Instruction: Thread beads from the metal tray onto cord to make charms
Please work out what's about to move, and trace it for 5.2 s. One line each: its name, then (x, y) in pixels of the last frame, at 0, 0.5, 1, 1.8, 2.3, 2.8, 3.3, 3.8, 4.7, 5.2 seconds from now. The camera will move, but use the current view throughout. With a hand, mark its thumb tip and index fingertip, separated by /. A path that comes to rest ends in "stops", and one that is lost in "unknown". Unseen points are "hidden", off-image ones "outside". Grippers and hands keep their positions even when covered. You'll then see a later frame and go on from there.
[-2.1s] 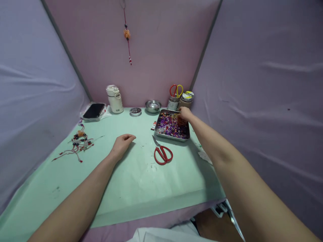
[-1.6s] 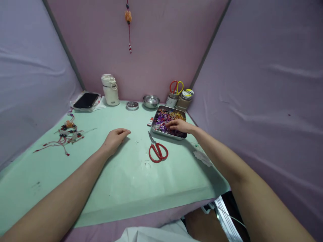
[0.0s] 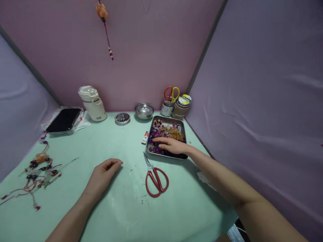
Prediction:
small bead: hidden hidden hidden hidden hidden hidden hidden (164, 138) (129, 165) (129, 164)
right hand: (159, 145)/(151, 140) (163, 132)/(159, 126) (171, 149)/(163, 151) (169, 130)/(165, 127) (169, 145)/(169, 148) (167, 140)/(166, 141) (159, 146)/(160, 148) (164, 142)/(161, 143) (130, 166)/(132, 159) (130, 167)/(132, 160)

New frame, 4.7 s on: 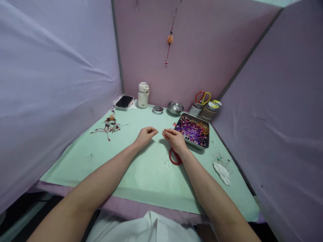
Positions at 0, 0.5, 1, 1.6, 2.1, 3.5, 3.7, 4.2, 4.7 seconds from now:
left hand: (159, 131)/(158, 133) (158, 131)/(157, 132) (158, 133)/(158, 134) (159, 133)/(159, 134) (159, 132)/(159, 134) (160, 129)/(161, 135) (157, 125)/(161, 134) (162, 134)/(160, 135) (162, 134)/(159, 136)
right hand: (164, 132)/(165, 131) (164, 134)/(164, 132) (163, 134)/(164, 133) (163, 135)/(163, 133) (163, 134)/(164, 132) (164, 133)/(161, 132) (165, 133)/(161, 132) (168, 130)/(164, 131) (186, 134)/(186, 134)

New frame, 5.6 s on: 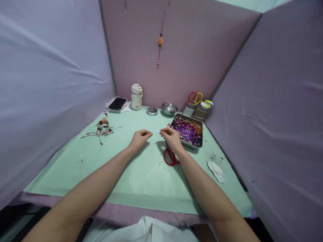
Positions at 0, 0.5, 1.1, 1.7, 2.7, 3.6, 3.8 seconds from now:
small bead: (160, 132) (156, 134) (156, 135) (156, 135) (154, 134) hidden hidden
right hand: (162, 132)/(162, 132) (158, 134)/(159, 133) (158, 134)/(159, 133) (158, 134)/(158, 134) (159, 135)/(157, 135) (173, 129)/(172, 129) (182, 133)/(180, 134)

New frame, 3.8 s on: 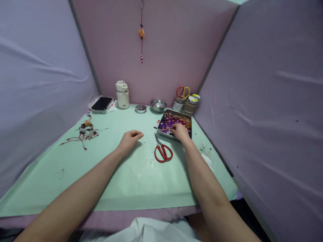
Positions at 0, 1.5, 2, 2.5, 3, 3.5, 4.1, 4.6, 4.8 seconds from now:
right hand: (172, 129)/(170, 130) (147, 135)/(146, 136) (146, 135)/(147, 134) (148, 133)/(149, 131) (148, 132)/(149, 131) (148, 133)/(148, 133) (147, 134)/(148, 133) stops

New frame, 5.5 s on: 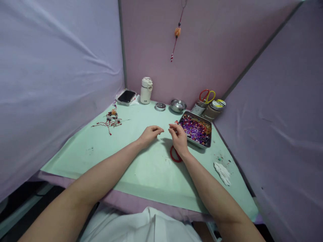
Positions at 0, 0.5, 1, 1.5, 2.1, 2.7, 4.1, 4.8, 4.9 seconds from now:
thin clear beading cord: (166, 129) (160, 119) (162, 123) (166, 128) (167, 130) (166, 131) (165, 133) (165, 131) (165, 131)
left hand: (163, 130)/(164, 131) (148, 116)/(147, 117) (155, 121)/(154, 122) (160, 125)/(159, 126) (164, 130)/(165, 131) (164, 130)/(165, 132) (165, 132)/(165, 133) (165, 129)/(164, 130) (165, 128)/(164, 130)

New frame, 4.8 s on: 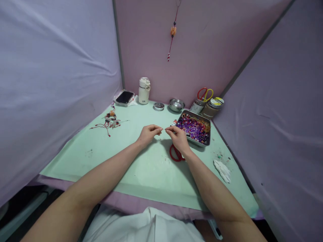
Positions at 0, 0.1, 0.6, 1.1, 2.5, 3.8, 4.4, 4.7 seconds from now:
left hand: (164, 128)/(163, 130) (163, 128)/(163, 130) (159, 124)/(158, 127) (158, 125)/(157, 127) (166, 132)/(166, 134) (162, 126)/(162, 127) (164, 126)/(164, 127) (160, 120)/(158, 121)
right hand: (167, 130)/(165, 131) (168, 130)/(166, 131) (167, 132)/(165, 134) (164, 134)/(163, 137) (168, 130)/(167, 132) (162, 132)/(162, 131) (162, 132)/(161, 134) (159, 137)/(158, 138)

